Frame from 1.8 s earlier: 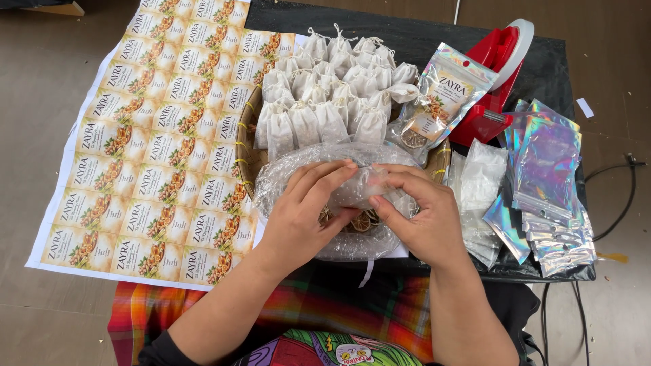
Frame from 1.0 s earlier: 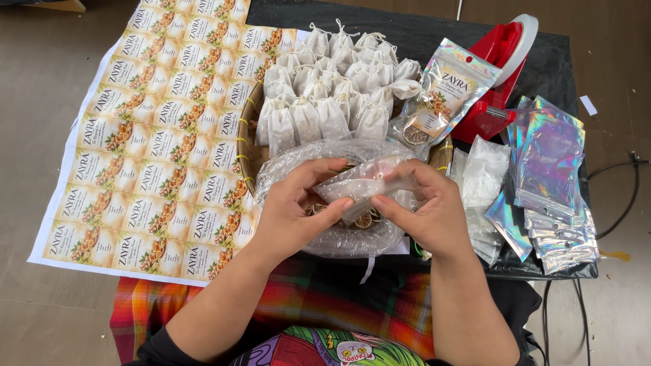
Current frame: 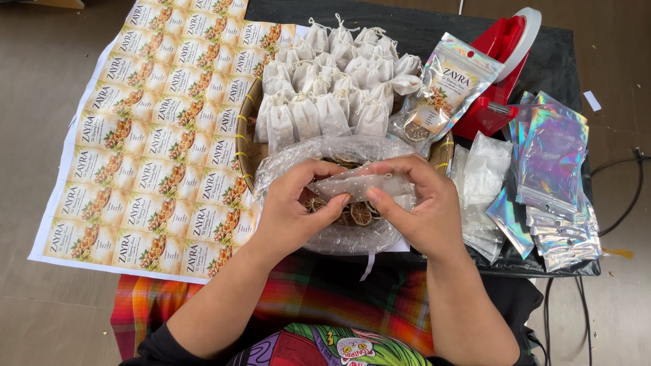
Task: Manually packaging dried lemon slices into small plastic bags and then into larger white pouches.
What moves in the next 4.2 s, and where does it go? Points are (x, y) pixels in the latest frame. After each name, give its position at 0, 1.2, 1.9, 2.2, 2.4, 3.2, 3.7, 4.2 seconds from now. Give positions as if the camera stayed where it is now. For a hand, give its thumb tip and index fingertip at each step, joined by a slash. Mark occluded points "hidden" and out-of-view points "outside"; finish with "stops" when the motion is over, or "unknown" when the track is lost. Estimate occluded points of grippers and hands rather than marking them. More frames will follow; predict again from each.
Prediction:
small clear dotted plastic bag with white tea sachet: (358, 186) (356, 180) (345, 174) (347, 170) (350, 172) (326, 156) (326, 155) (331, 159)
dried lemon slice: hidden hidden hidden hidden hidden (352, 187) (353, 188) (382, 163)
left hand: (346, 196)/(342, 171) (345, 194)/(338, 174) (331, 187)/(324, 165) (353, 203)/(330, 142) (360, 199)/(341, 150) (332, 181)/(304, 135) (334, 182)/(305, 136) (342, 186)/(314, 138)
right hand: (363, 193)/(374, 170) (362, 189)/(378, 142) (368, 184)/(374, 167) (377, 178)/(377, 170) (375, 180)/(376, 171) (363, 189)/(356, 180) (360, 196)/(355, 173) (389, 172)/(400, 157)

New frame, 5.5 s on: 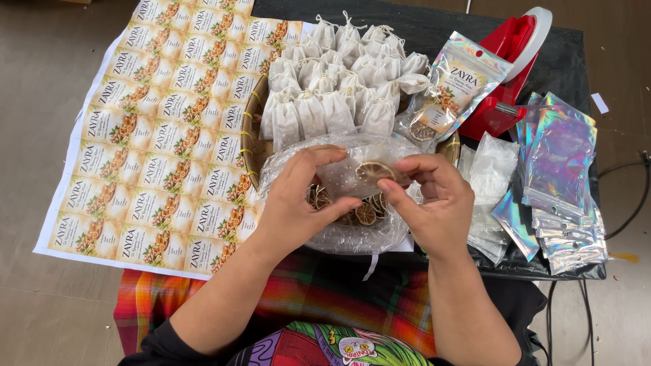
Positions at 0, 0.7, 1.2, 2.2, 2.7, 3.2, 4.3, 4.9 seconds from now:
small clear dotted plastic bag with white tea sachet: (356, 172) (363, 169) (365, 173) (368, 173) (369, 174) (371, 175) (361, 203) (369, 178)
dried lemon slice: (374, 172) (370, 172) (366, 176) (362, 178) (361, 180) (359, 181) hidden hidden
left hand: (358, 201)/(341, 157) (344, 192)/(332, 153) (348, 194)/(335, 155) (338, 188)/(345, 157) (339, 189)/(346, 156) (340, 192)/(341, 158) (340, 197)/(357, 162) (323, 183)/(344, 167)
right hand: (383, 182)/(403, 166) (390, 173)/(397, 162) (382, 188)/(391, 174) (376, 187)/(388, 174) (378, 189)/(388, 179) (376, 192)/(385, 182) (368, 215)/(389, 141) (371, 203)/(391, 147)

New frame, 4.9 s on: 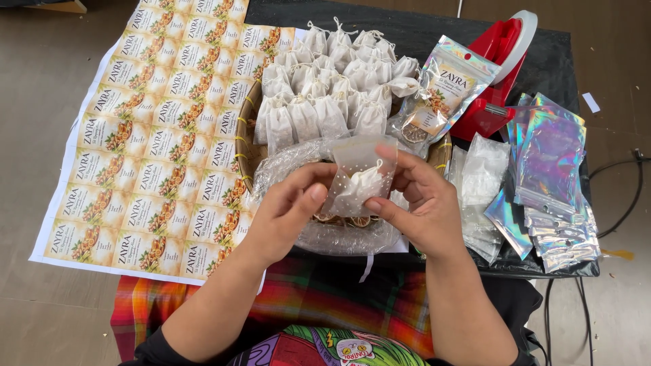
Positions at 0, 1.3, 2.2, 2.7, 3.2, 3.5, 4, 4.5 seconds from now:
small clear dotted plastic bag with white tea sachet: (361, 180) (346, 194) stops
left hand: (316, 186)/(336, 170) (336, 181)/(340, 176) (335, 175)/(344, 162) (335, 176)/(347, 162) (328, 177)/(344, 182) (324, 180)/(337, 192) (321, 180)/(333, 199) (320, 182)/(330, 200)
right hand: (364, 205)/(382, 150) (361, 187)/(364, 174) (369, 181)/(371, 166) (374, 181)/(372, 167) (374, 183)/(370, 183) (375, 186)/(371, 189) (372, 186)/(368, 199) (363, 197)/(367, 192)

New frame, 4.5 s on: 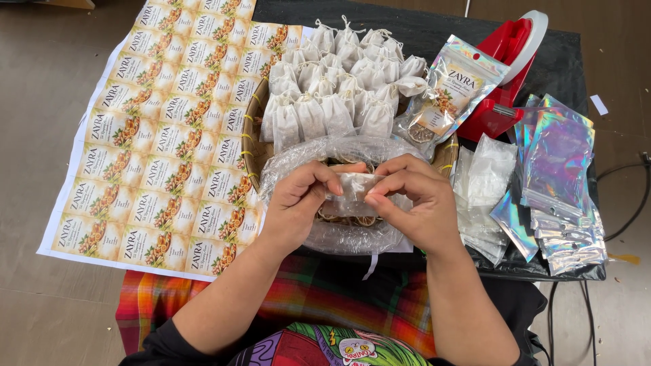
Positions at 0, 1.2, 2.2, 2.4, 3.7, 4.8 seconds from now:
left hand: (327, 180)/(337, 198) (356, 200)/(333, 198) (345, 184)/(355, 177) (346, 182)/(357, 177) (362, 194)/(359, 172) (354, 193)/(342, 181)
right hand: (370, 196)/(373, 191) (373, 195)/(388, 171) (381, 192)/(386, 180) (382, 191)/(388, 180) (388, 208)/(390, 179) (511, 96)/(502, 99)

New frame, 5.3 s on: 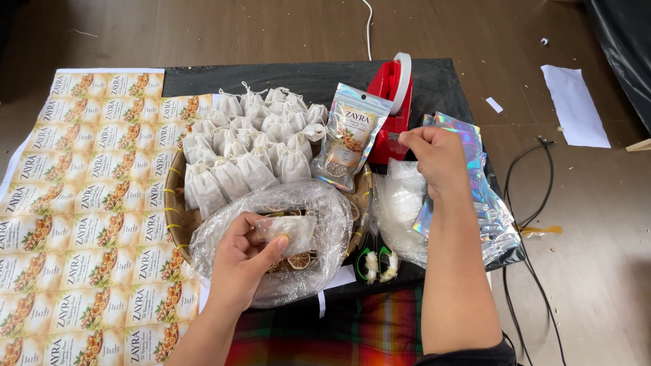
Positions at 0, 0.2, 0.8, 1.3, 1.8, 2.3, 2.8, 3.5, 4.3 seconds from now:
piece of clear tape: (396, 136) (398, 138) (401, 141) (401, 141) (411, 143) (312, 241) (275, 245) (286, 236) (291, 242)
left hand: (283, 241)/(269, 231) (284, 241)/(269, 231) (284, 240)/(270, 231) (283, 239)/(271, 231) (283, 239)/(271, 231) (283, 238)/(273, 227) (286, 238)/(279, 215) (272, 238)/(278, 215) (283, 239)/(284, 222)
right hand: (402, 135)/(402, 143) (400, 146)/(399, 154) (397, 150)/(394, 154) (397, 152)/(397, 156) (405, 162)/(407, 162) (316, 246)/(312, 244) (287, 246)/(279, 251) (301, 246)/(287, 232) (308, 254)/(294, 244)

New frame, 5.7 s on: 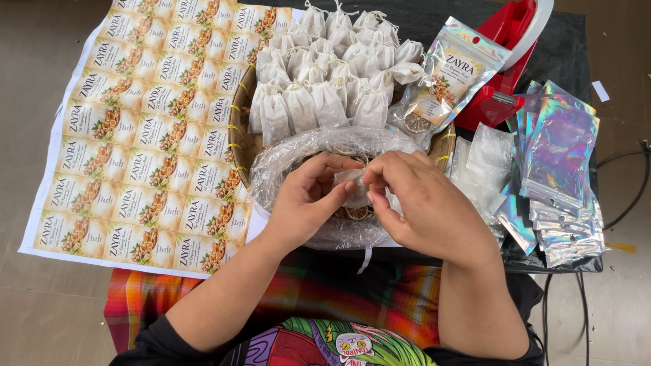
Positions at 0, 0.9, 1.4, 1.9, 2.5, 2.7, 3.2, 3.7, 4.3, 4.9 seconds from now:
left hand: (354, 184)/(359, 170) (352, 184)/(358, 172) (352, 183)/(358, 171) (346, 179)/(354, 171) (341, 176)/(350, 167) (339, 175)/(348, 165) (334, 173)/(345, 164) (337, 179)/(348, 160) (350, 190)/(349, 161) (339, 188)/(341, 155)
right hand: (375, 195)/(372, 188) (372, 196)/(371, 184) (361, 194)/(371, 180) (361, 193)/(375, 178) (361, 192)/(381, 176) (359, 191)/(383, 177) (361, 190)/(385, 165) (368, 190)/(372, 161) (371, 188)/(372, 164) (371, 175)/(365, 173)

